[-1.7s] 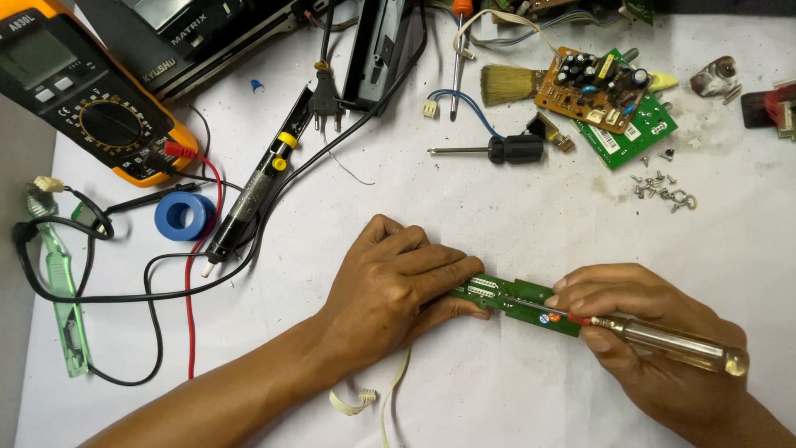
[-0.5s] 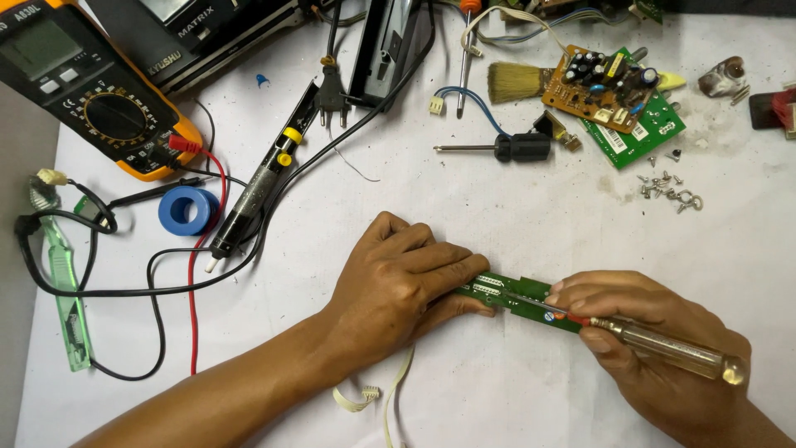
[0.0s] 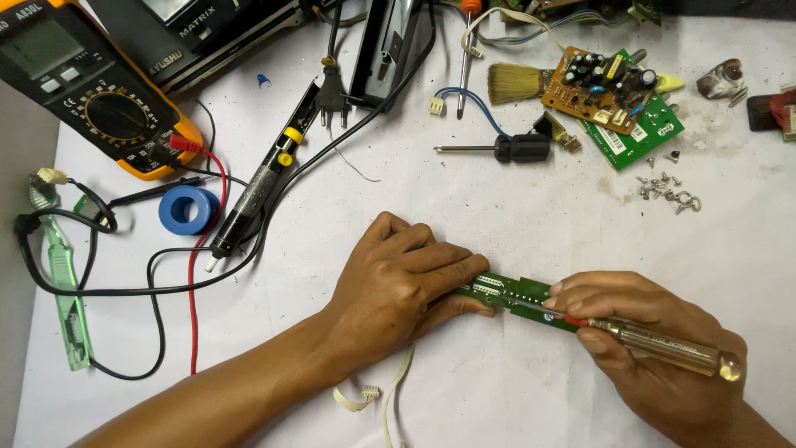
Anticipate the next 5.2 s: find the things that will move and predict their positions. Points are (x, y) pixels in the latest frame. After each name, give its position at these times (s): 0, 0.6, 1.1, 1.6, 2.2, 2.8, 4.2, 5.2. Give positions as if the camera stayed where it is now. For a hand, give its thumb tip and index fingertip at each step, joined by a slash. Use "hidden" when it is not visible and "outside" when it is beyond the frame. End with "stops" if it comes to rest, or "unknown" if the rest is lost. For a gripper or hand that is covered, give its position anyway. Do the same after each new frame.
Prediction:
long green circuit board with ribbon cable: (490, 289) (490, 288) (490, 289) (491, 288) (491, 289) (492, 288) (497, 245) (495, 247)
clear-handled screwdriver with red collar: (632, 335) (630, 331) (627, 326) (622, 326) (627, 326) (643, 322) (679, 252) (647, 259)
left hand: (497, 306)/(489, 263) (497, 304)/(489, 264) (496, 304)/(489, 262) (497, 304)/(490, 264) (498, 305)/(492, 263) (498, 305)/(491, 262) (496, 264)/(500, 216) (501, 264)/(492, 225)
right hand: (581, 332)/(574, 307) (580, 329)/(576, 305) (584, 324)/(577, 305) (578, 329)/(573, 305) (584, 325)/(578, 303) (599, 320)/(591, 303) (599, 257)/(614, 240) (561, 262)/(577, 246)

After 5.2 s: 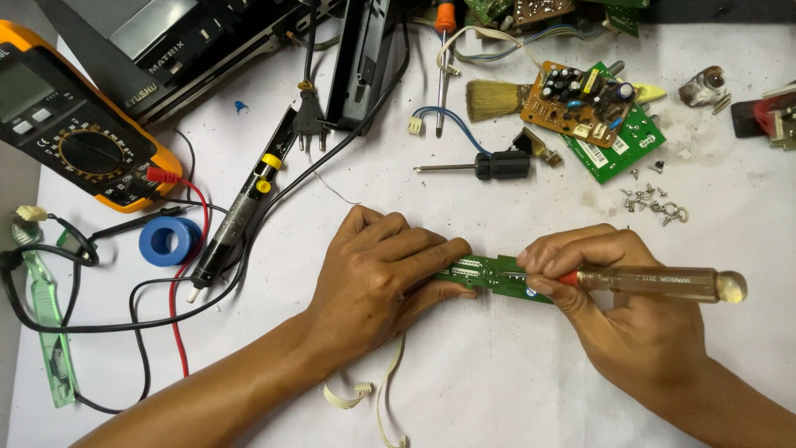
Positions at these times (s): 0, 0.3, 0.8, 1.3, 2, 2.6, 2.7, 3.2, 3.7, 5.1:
clear-handled screwdriver with red collar: (626, 280) (617, 275) (619, 279) (617, 275) (619, 279) (620, 279) (617, 280) (630, 273) (638, 270) (621, 309)
right hand: (541, 283)/(556, 267) (538, 281)/(551, 265) (536, 286)/(549, 270) (537, 281)/(551, 268) (538, 284)/(549, 269) (536, 281)/(552, 268) (535, 284)/(549, 268) (543, 285)/(562, 268) (551, 278)/(573, 260) (527, 293)/(543, 282)

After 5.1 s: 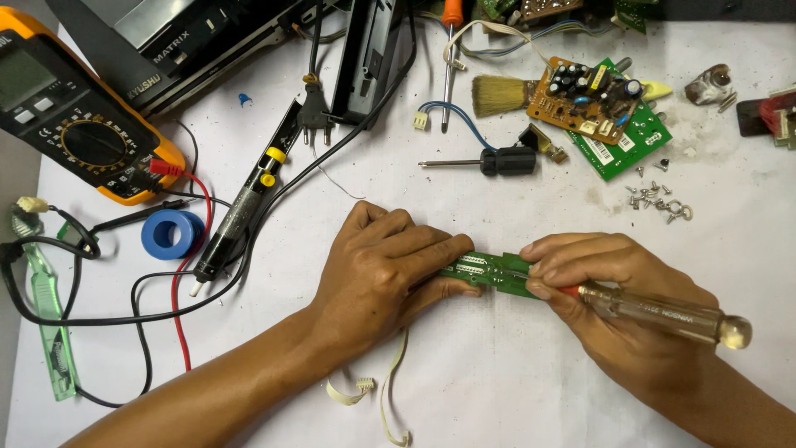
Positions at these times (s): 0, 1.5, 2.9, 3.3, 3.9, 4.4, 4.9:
clear-handled screwdriver with red collar: (627, 305) (630, 305) (610, 327) (637, 323) (622, 334) (618, 329) (617, 326)
right hand: (532, 289)/(549, 278) (538, 289)/(556, 284) (518, 296)/(518, 302) (538, 294)/(567, 299) (526, 297)/(551, 305) stops

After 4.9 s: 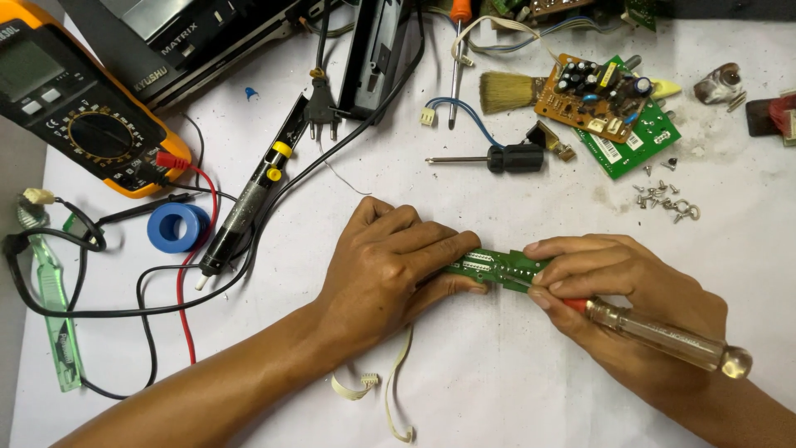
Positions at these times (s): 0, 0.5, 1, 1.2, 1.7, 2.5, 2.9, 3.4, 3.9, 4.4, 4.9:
clear-handled screwdriver with red collar: (626, 324) (625, 324) (628, 321) (627, 322) (630, 322) (691, 325) (662, 345) (660, 338) (660, 335) (656, 334) (646, 331)
right hand: (534, 298)/(555, 297) (530, 297)/(551, 296) (530, 297)/(552, 296) (529, 295)/(554, 298) (530, 297)/(554, 296) (577, 295)/(606, 293) (564, 304)/(580, 320) (556, 302)/(583, 306) (556, 297)/(586, 306) (553, 295)/(580, 303) (546, 298)/(573, 300)

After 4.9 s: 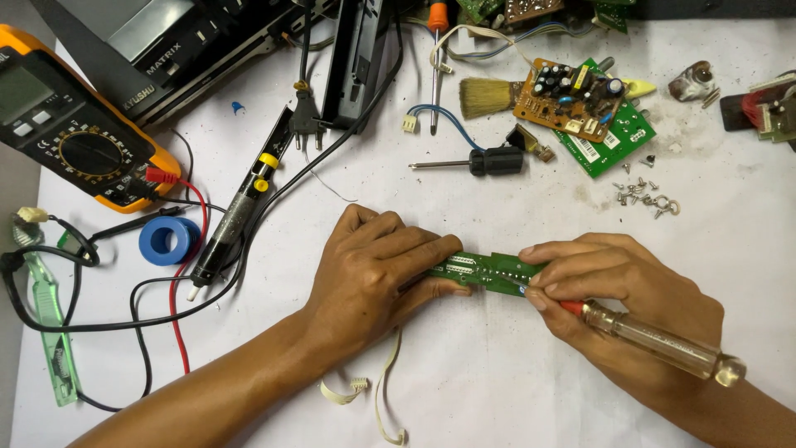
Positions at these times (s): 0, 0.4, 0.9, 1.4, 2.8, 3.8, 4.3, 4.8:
clear-handled screwdriver with red collar: (622, 326) (623, 328) (622, 330) (621, 323) (616, 327) (626, 288) (626, 281) (626, 280)
right hand: (526, 297)/(551, 298) (529, 293)/(550, 303) (533, 294)/(545, 306) (528, 288)/(541, 299) (529, 289)/(532, 301) (532, 289)/(549, 278) stops

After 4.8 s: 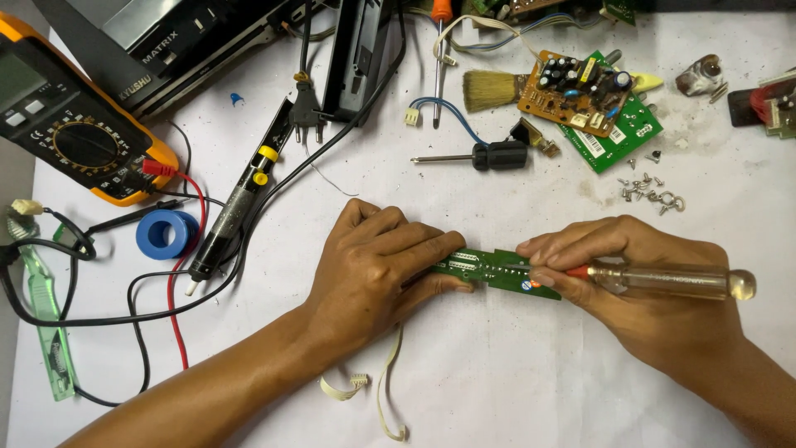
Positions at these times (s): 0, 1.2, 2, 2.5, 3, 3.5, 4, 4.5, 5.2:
long green circuit board with ribbon cable: (468, 265) (469, 262) (482, 265) (457, 285) stops
clear-handled screwdriver with red collar: (631, 277) (671, 269) (690, 330) (679, 351) (659, 389) (657, 398) (660, 386) (649, 387) (665, 379)
left hand: (473, 282)/(465, 240) (474, 282)/(464, 237) (471, 265)/(489, 229) (494, 314)/(495, 251) (494, 311)/(492, 256) (494, 310)/(483, 265) stops
right hand: (539, 283)/(551, 270) (571, 267)/(596, 257) (589, 310)/(617, 304) (578, 327)/(602, 322) (569, 342)/(576, 355) (565, 354)/(572, 355) (569, 343)/(576, 349) (553, 336)/(555, 351) (569, 340)/(578, 339)

